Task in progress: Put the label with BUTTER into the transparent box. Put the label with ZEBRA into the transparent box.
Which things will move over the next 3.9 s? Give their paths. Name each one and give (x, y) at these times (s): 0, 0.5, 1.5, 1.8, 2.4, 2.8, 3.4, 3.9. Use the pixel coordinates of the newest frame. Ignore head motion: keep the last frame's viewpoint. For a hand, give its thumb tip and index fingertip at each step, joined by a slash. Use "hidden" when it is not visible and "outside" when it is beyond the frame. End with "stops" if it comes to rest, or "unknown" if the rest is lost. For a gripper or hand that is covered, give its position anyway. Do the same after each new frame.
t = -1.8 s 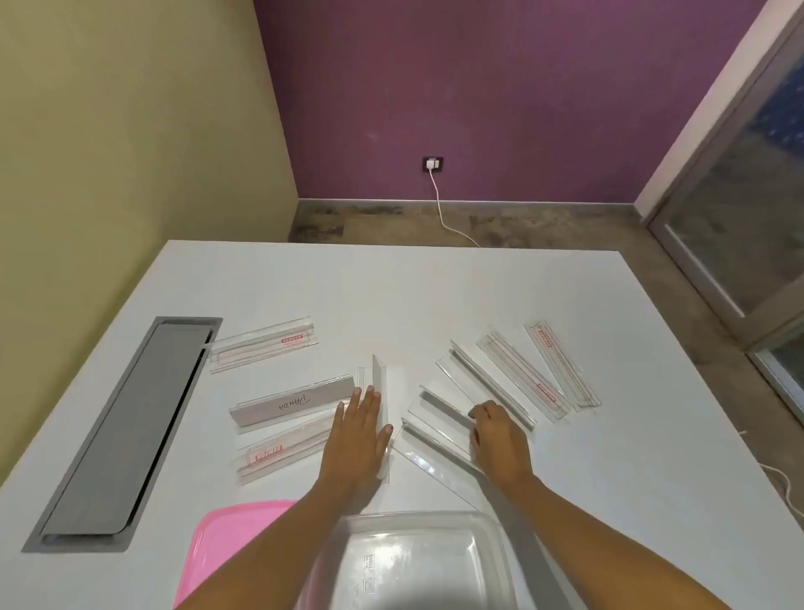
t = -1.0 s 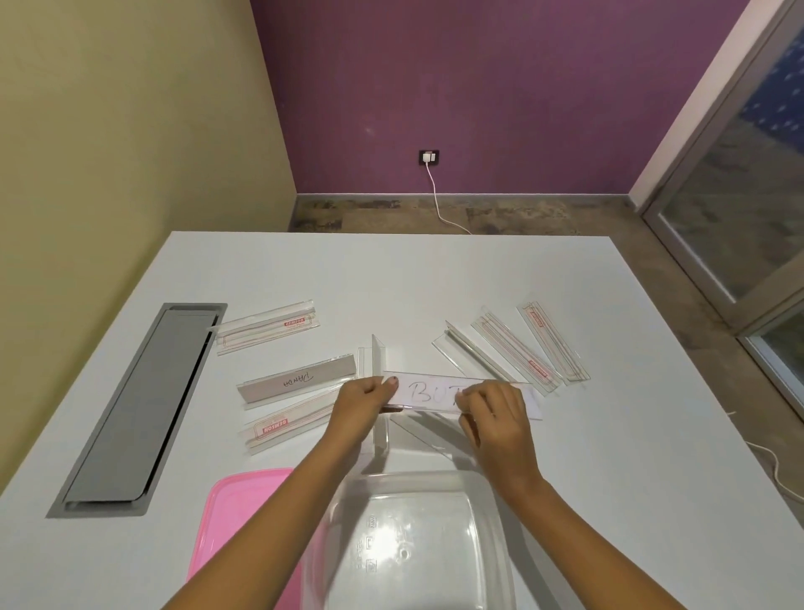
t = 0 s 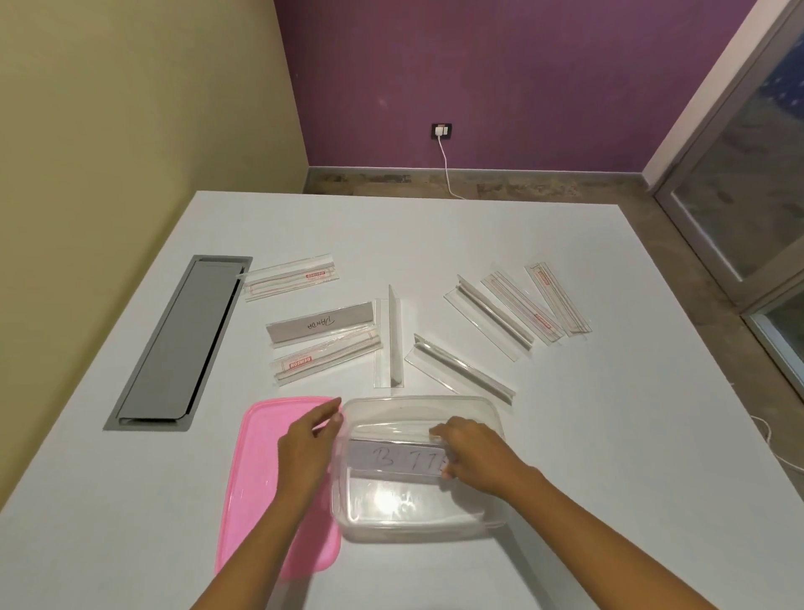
clear label holder marked ZEBRA: (461, 371) (461, 371) (454, 357) (452, 335) (416, 404) (404, 433) (405, 447) (413, 444)
left hand: (339, 415)/(340, 398) (347, 427)/(342, 402) (343, 425)/(337, 408) (351, 362)/(362, 363) (346, 394)/(359, 373) (337, 408)/(339, 390) (334, 424)/(338, 406) (365, 365)/(365, 356)
right hand: (452, 467)/(439, 436) (449, 446)/(433, 427) (503, 374)/(497, 378) (508, 362)/(495, 332) (452, 428)/(451, 369) (435, 461)/(427, 408) (439, 464)/(423, 423) (439, 424)/(433, 407)

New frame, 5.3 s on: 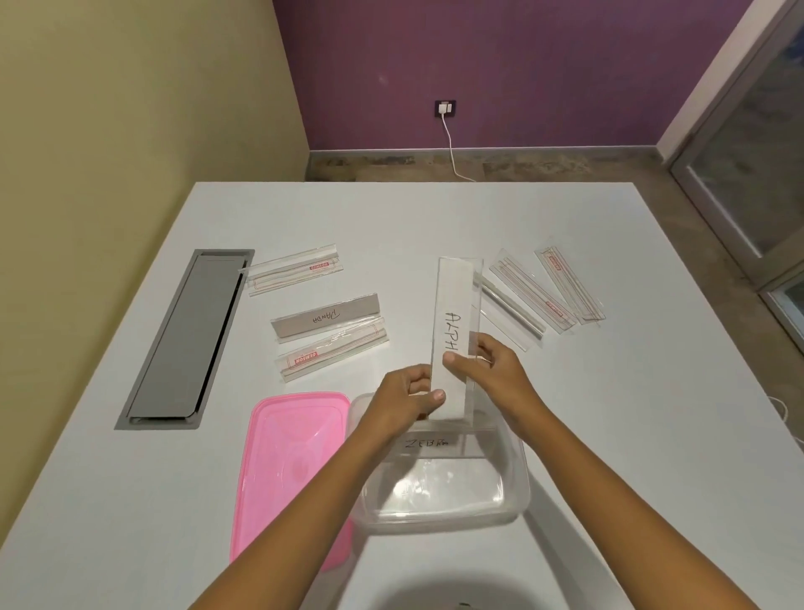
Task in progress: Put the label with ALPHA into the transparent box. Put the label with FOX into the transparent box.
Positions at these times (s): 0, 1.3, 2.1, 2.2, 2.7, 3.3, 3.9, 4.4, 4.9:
clear label holder marked ALPHA: (455, 340) (420, 443) (420, 443) (420, 443) (420, 443) (420, 443) hidden hidden hidden
clear label holder marked FOX: (333, 348) (333, 348) (337, 343) (336, 343) (394, 345) (414, 408) (417, 441) stops
left hand: (436, 392)/(448, 381) (340, 397)/(338, 383) (300, 362)/(308, 356) (297, 360)/(310, 352) (342, 364)/(359, 353) (359, 367)/(370, 367) (348, 401)/(367, 386) (353, 395)/(371, 382) (319, 320)/(320, 300)
right hand: (445, 360)/(453, 339) (442, 415)/(435, 396) (451, 387)/(446, 386) (448, 387)/(443, 382) (420, 386)/(418, 334) (443, 432)/(442, 389) (444, 441)/(435, 407) (448, 440)/(436, 410) (456, 389)/(447, 368)

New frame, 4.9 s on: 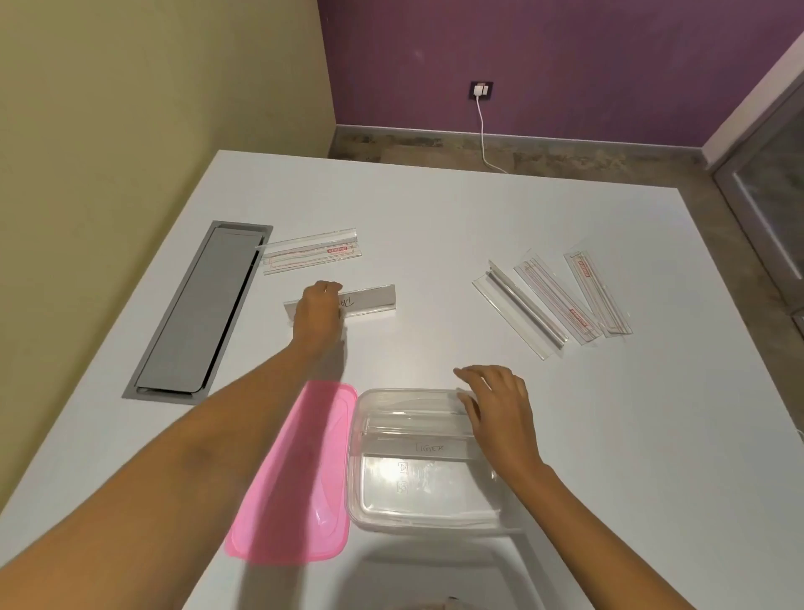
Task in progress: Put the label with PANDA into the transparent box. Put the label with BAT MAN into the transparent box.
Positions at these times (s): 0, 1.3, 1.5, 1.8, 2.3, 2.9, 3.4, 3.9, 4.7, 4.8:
clear label holder marked PANDA: (342, 303) (429, 292) (435, 338) (433, 385) (425, 447) (426, 444) (439, 446) stops
clear label holder marked BAT MAN: (521, 309) (521, 309) (521, 309) (521, 309) (521, 309) (521, 309) (521, 309) (522, 308) (514, 306) (505, 316)
left hand: (332, 309)/(335, 288) (401, 313)/(409, 297) (422, 356)/(428, 338) (404, 388)/(404, 381) (353, 429)/(353, 408) (352, 429)/(351, 407) (370, 400)/(369, 371) (413, 375)/(414, 383) (406, 344)/(421, 349) (403, 337)/(419, 344)
right hand: (469, 397)/(461, 374) (453, 384)/(474, 340) (447, 392)/(473, 344) (450, 435)/(466, 386) (464, 457)/(456, 414) (467, 453)/(457, 412) (497, 394)/(490, 378) (564, 332)/(566, 316) (576, 341)/(573, 335) (574, 347)/(571, 339)

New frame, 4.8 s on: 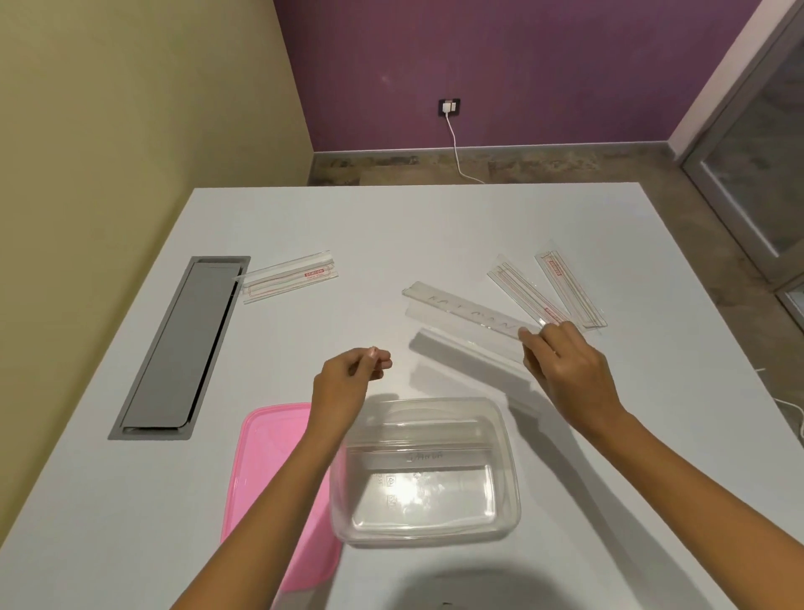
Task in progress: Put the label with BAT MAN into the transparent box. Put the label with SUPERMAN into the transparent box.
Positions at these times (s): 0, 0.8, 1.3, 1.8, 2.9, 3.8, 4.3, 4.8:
clear label holder marked BAT MAN: (471, 319) (406, 426) (413, 491) (417, 506) (424, 498) (424, 498) (424, 498) hidden
clear label holder marked SUPERMAN: (528, 294) (528, 294) (528, 294) (528, 294) (528, 294) (518, 324) (493, 374) (417, 500)
left hand: (371, 349)/(389, 355) (347, 426)/(360, 411) (353, 443)/(335, 416) (333, 462)/(349, 425) (407, 401)/(414, 392) (398, 397)/(413, 396) (360, 425)/(384, 414) (320, 456)/(333, 427)
right hand: (537, 342)/(533, 335) (448, 464)/(453, 388) (460, 512)/(438, 462) (461, 500)/(437, 474) (534, 332)/(530, 313) (540, 340)/(535, 332) (502, 409)/(489, 389) (450, 514)/(434, 461)

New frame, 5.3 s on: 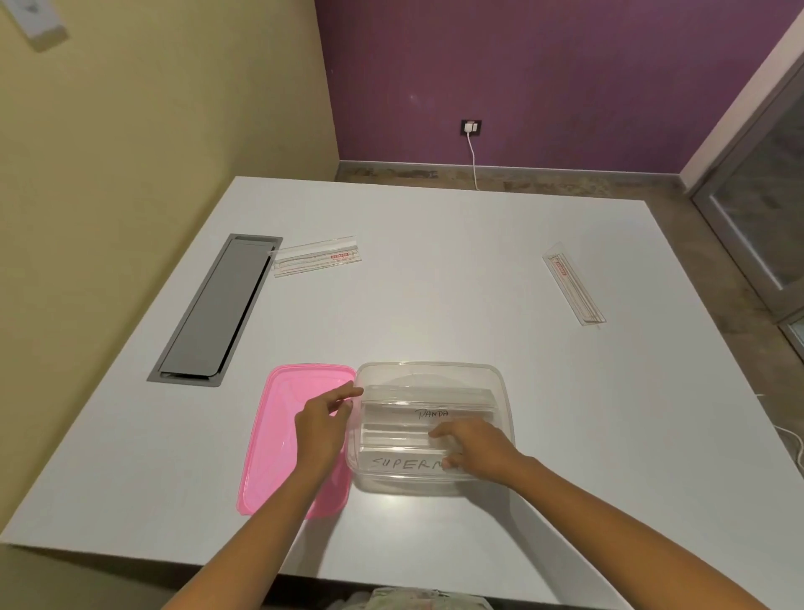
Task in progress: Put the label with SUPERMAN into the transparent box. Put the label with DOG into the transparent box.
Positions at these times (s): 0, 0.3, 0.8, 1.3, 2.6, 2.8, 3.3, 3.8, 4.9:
clear label holder marked DOG: (574, 287) (574, 287) (574, 287) (574, 287) (556, 307) (526, 309) (446, 365) (426, 448) (425, 459)
left hand: (346, 403)/(360, 388) (346, 404)/(361, 388) (379, 383)/(403, 358) (442, 369)/(440, 358) (440, 349)/(453, 344) (434, 336)/(444, 325) (392, 343)/(408, 333) (349, 390)/(351, 367) (323, 363)/(322, 353)
right hand: (445, 461)/(432, 430) (451, 455)/(432, 428) (492, 368)/(490, 373) (574, 316)/(576, 305) (564, 300)/(582, 337) (533, 317)/(544, 344) (476, 378)/(464, 368) (449, 446)/(446, 415) (463, 370)/(454, 354)

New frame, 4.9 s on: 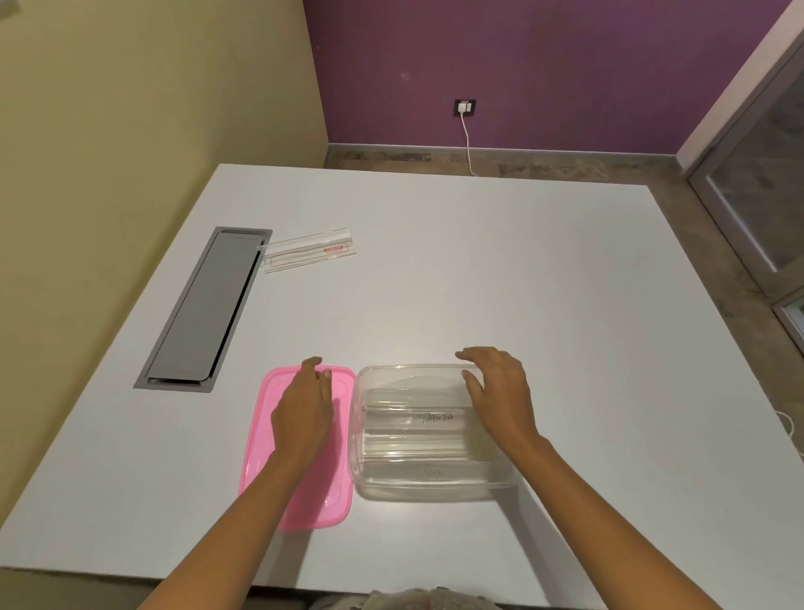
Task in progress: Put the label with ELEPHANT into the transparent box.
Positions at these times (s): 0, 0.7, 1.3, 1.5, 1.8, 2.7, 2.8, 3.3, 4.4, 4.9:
clear label holder marked ELEPHANT: (309, 250) (315, 246) (326, 267) (331, 272) (341, 275) (414, 391) (410, 391) (400, 374) (427, 462) (427, 459)
left hand: (321, 370)/(320, 358) (289, 248)/(279, 232) (295, 269)/(298, 270) (304, 275)/(308, 281) (344, 286)/(346, 287) (411, 375)/(428, 389) (423, 401)/(433, 391) (423, 376)/(431, 367) (360, 424)/(357, 395) (358, 424)/(355, 397)
right hand: (470, 374)/(459, 357) (444, 358)/(438, 361) (443, 362)/(438, 362) (439, 359)/(433, 360) (426, 350)/(418, 341) (454, 364)/(402, 345) (448, 366)/(399, 336) (415, 419)/(423, 378) (472, 467)/(449, 427) (462, 462)/(437, 431)

